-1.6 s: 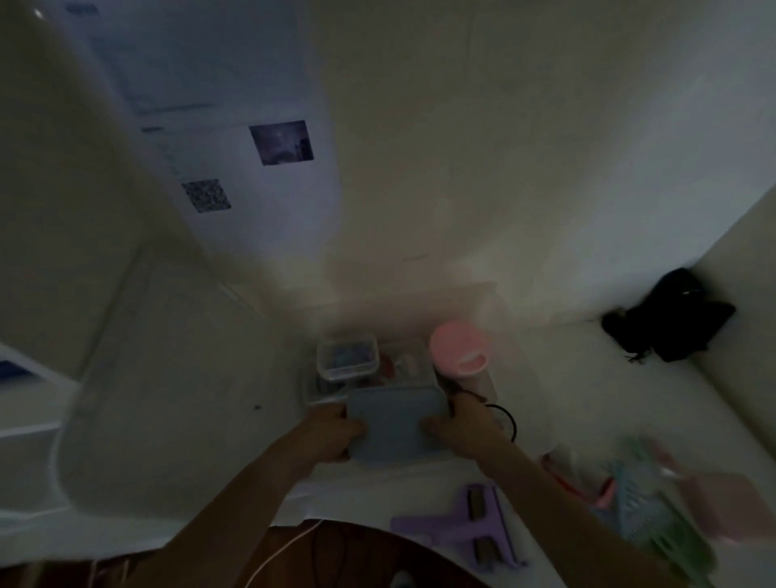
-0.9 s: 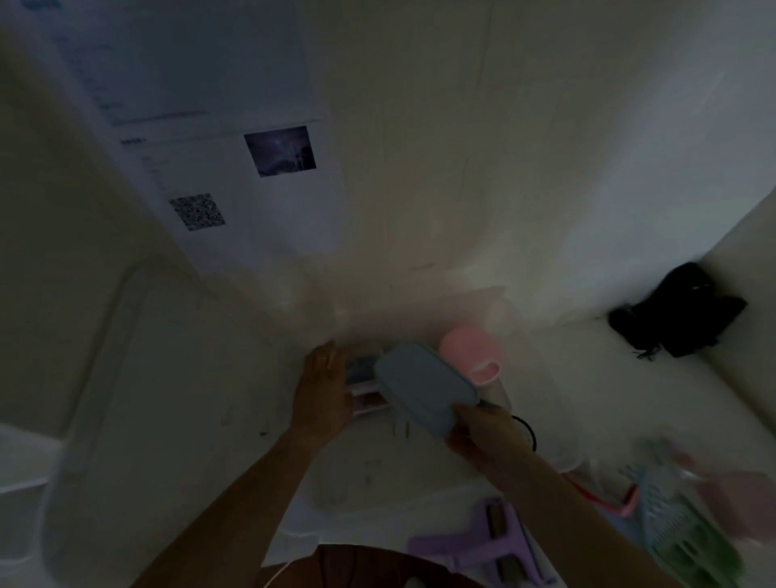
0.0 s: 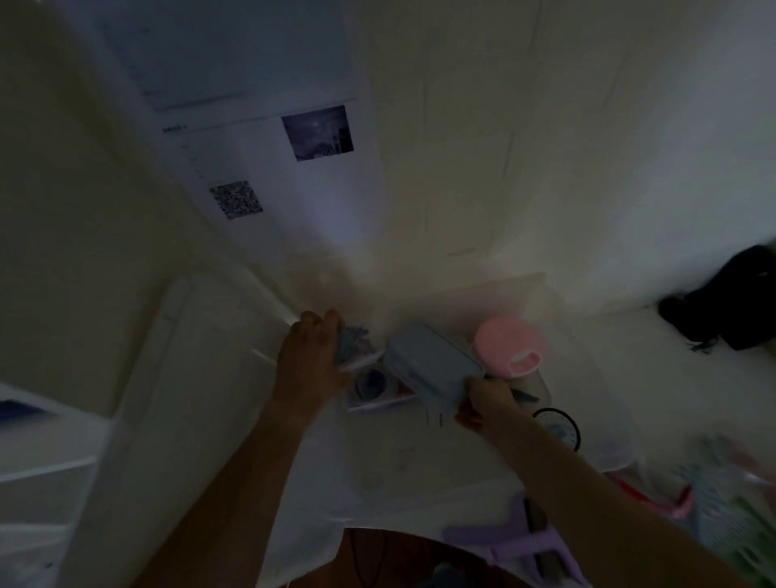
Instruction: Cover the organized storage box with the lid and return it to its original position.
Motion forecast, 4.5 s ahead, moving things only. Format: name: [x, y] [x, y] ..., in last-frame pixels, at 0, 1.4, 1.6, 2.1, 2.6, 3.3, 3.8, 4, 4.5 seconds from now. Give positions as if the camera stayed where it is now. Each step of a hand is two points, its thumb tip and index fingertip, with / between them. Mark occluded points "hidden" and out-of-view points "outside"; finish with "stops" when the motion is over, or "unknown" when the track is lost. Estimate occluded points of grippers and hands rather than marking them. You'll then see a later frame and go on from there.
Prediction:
blue-lidded rectangular box: [433, 365] [376, 362] [374, 360] [380, 362] [388, 367] stops
small clear box of blue clips: [354, 346] [450, 361] [440, 355] stops
pink square box: outside outside outside outside outside outside outside [656, 328] [481, 367]
round clear tub of colored clips: [727, 456] [727, 456] [727, 456] [727, 456] [727, 456] [743, 456] [729, 367] [561, 351] [375, 374]
left hand: [344, 383]/[336, 336] [400, 376]/[398, 340] [396, 390]/[394, 366] [370, 400]/[390, 379] [604, 375]/[596, 334] outside/[759, 416] outside/[729, 318] [614, 386]/[559, 304] [403, 408]/[356, 346]
right hand: [468, 386]/[465, 387] [448, 375]/[455, 374] [437, 379]/[450, 361] [445, 381]/[452, 374] [680, 401]/[680, 388] outside outside [647, 357]/[700, 299] [461, 380]/[511, 338]

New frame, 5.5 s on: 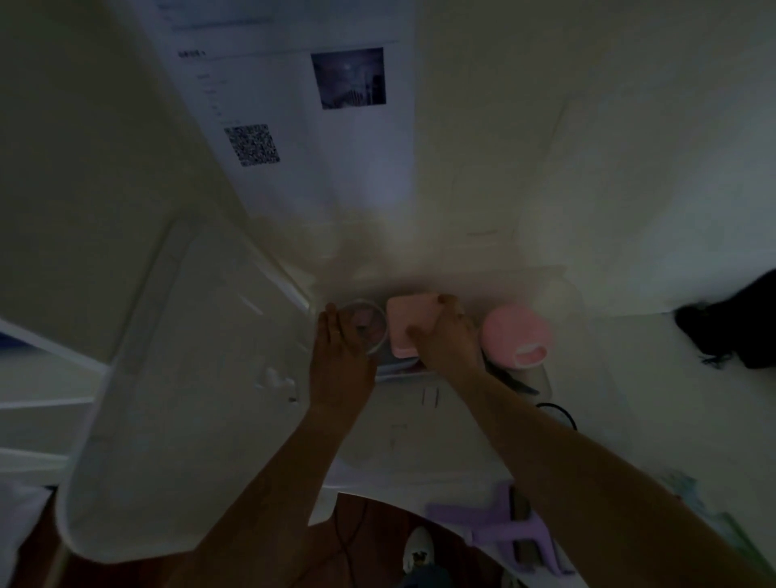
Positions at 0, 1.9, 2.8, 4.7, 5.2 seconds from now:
round clear tub of colored clips: [363, 327] [700, 359] [737, 395] [438, 363] [381, 348]
round clear lid: hidden hidden outside [465, 336] [381, 335]
left hand: [372, 372]/[342, 319] [745, 418]/[716, 302] outside/[756, 340] [416, 320]/[467, 325] [352, 334]/[388, 326]
right hand: [410, 330]/[442, 301] [736, 477]/[762, 466] outside [455, 408]/[426, 309] [356, 390]/[369, 313]

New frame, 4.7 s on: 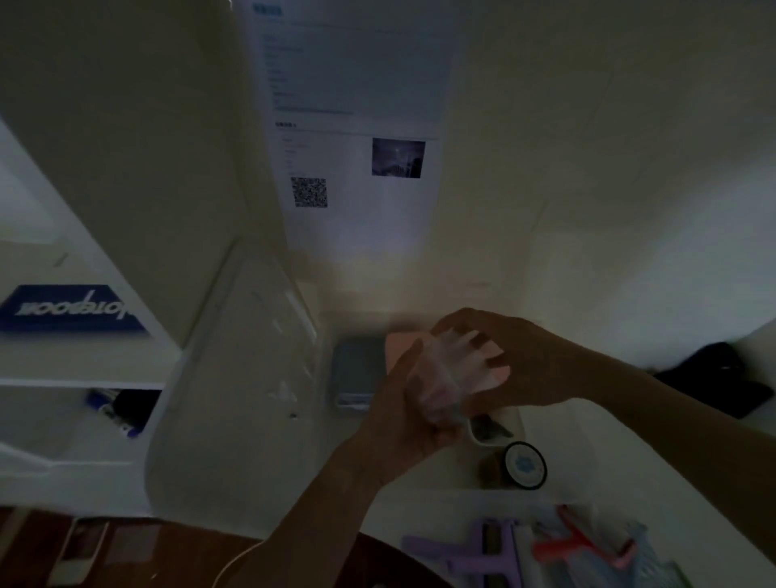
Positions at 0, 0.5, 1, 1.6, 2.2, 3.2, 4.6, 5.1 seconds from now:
round clear tub of colored clips: [439, 386] [388, 370] [356, 357] stops
round clear lid: [467, 361] [391, 358] [362, 347] [357, 350] stops
red lint roller: [580, 542] [580, 542] [580, 542] [580, 542] [580, 542] [580, 542] [590, 582] [526, 545]
purple lint rollers: [477, 556] [477, 556] [477, 556] [477, 556] [477, 556] [477, 556] [477, 556] [465, 540]
left hand: [428, 344]/[466, 354] [368, 354]/[398, 351] [337, 359]/[354, 370] [359, 360]/[372, 358] [649, 529]/[655, 516] outside/[546, 586] [565, 547]/[565, 568] [459, 555]/[423, 527]
right hand: [459, 415]/[437, 337] [371, 400]/[383, 338] [337, 378]/[363, 341] [391, 383]/[424, 347] [685, 575]/[690, 560] outside/[608, 587] [596, 584]/[600, 529] [534, 559]/[517, 531]

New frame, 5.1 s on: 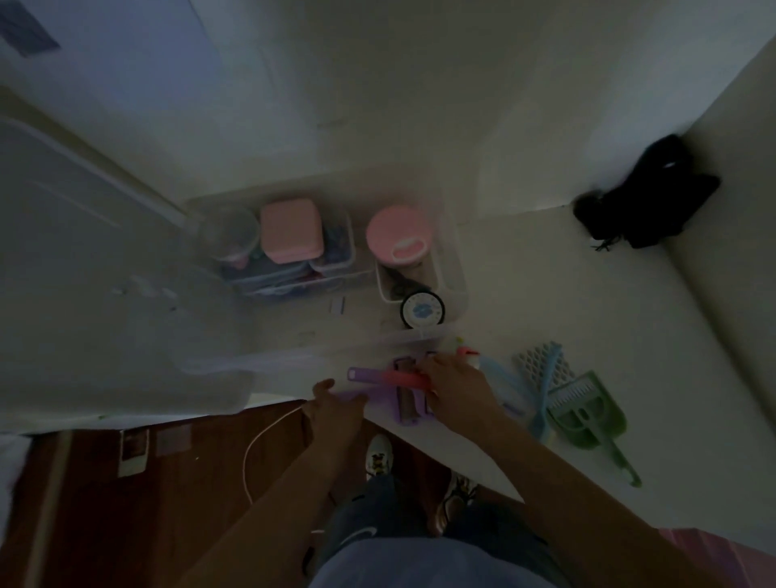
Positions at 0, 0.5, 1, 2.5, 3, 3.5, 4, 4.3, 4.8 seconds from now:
red lint roller: [422, 381] [396, 389] [403, 397] [345, 317] [347, 315] [344, 321] [318, 327] [309, 331] [318, 332]
purple lint rollers: [390, 388] [377, 387] [386, 401] [323, 311] [324, 313] [341, 316] [342, 313] [357, 309] [359, 312]
left hand: [363, 399]/[333, 384] [364, 399]/[350, 388] [345, 411]/[346, 403] [284, 302]/[289, 296] [317, 310]/[322, 301] [341, 319]/[342, 310] [312, 318]/[316, 307] [292, 318]/[283, 312] [300, 324]/[313, 314]
right hand: [425, 390]/[414, 371] [408, 421]/[408, 390] [415, 412]/[416, 394] [335, 280]/[334, 287] [335, 269]/[331, 279] [340, 290]/[331, 299] [342, 284]/[356, 289] [360, 275]/[385, 275] [383, 274]/[399, 261]

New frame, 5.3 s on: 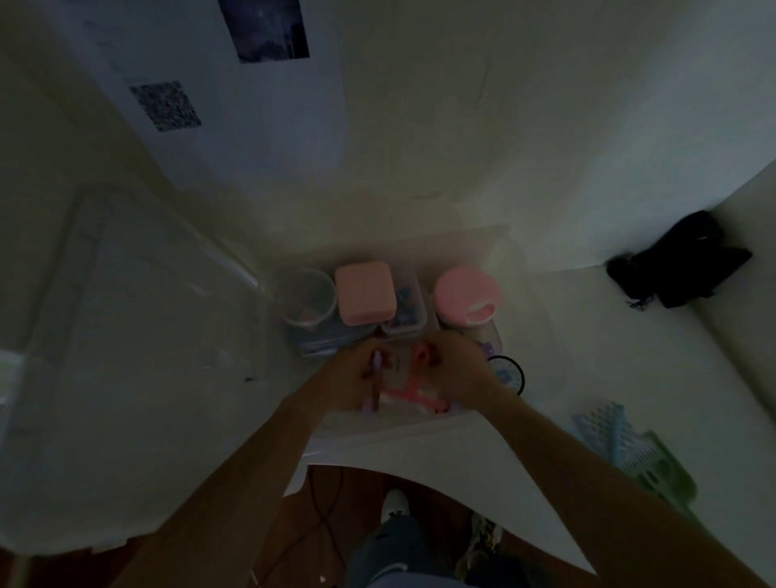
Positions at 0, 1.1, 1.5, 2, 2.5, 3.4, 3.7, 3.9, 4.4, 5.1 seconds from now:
red lint roller: [413, 382] [402, 373] [409, 381] [431, 377] stops
purple lint rollers: [378, 373] [428, 390] [429, 388] [461, 372] stops
green dustpan and brush set: [663, 476] [663, 476] [663, 476] [663, 476] [663, 476] [721, 408] [517, 317] [388, 323] [338, 394] [337, 393]
left hand: [381, 366]/[386, 357] [362, 382]/[368, 379] [389, 409]/[382, 404] [396, 363]/[384, 350] [672, 438]/[672, 419] [686, 398]/[684, 394] [526, 331]/[513, 306] [389, 332]/[373, 315] [286, 366]/[283, 347] [288, 369]/[293, 355]
right hand: [412, 361]/[416, 352] [421, 362]/[430, 365] [433, 352]/[451, 359] [506, 358]/[502, 343] [731, 480]/[728, 466] outside [614, 348]/[613, 317] [470, 338]/[452, 326] [387, 381]/[379, 378] [374, 364]/[372, 361]

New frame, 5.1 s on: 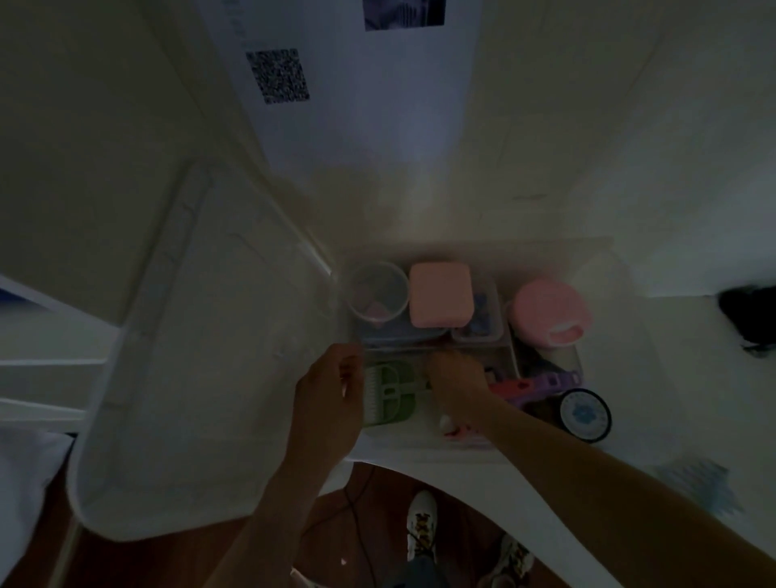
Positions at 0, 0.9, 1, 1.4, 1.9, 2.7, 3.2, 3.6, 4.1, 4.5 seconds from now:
red lint roller: [503, 394] [469, 400] [477, 397] stops
purple lint rollers: [546, 386] [497, 417] [499, 409] [506, 405] stops
green dustpan and brush set: [390, 392] [404, 396] [417, 395] [400, 397] stops
blue long-handled brush: hidden hidden hidden hidden [699, 538] [553, 374] [472, 383] [471, 385] [476, 345] [501, 340]
left hand: [356, 366]/[364, 353] [404, 400]/[403, 384] [425, 392]/[421, 385] [775, 472]/[766, 455] [675, 517]/[664, 477] [503, 399]/[514, 383] [436, 413]/[421, 380] [412, 394]/[408, 401] [407, 362]/[417, 354] [413, 390]/[405, 349]
right hand: [440, 372]/[436, 368] [466, 383]/[463, 368] [513, 387]/[505, 366] outside [705, 556]/[721, 550] [631, 373]/[629, 325] [544, 377]/[540, 371] [524, 367]/[525, 380] [486, 346]/[480, 331] [520, 341]/[517, 339]

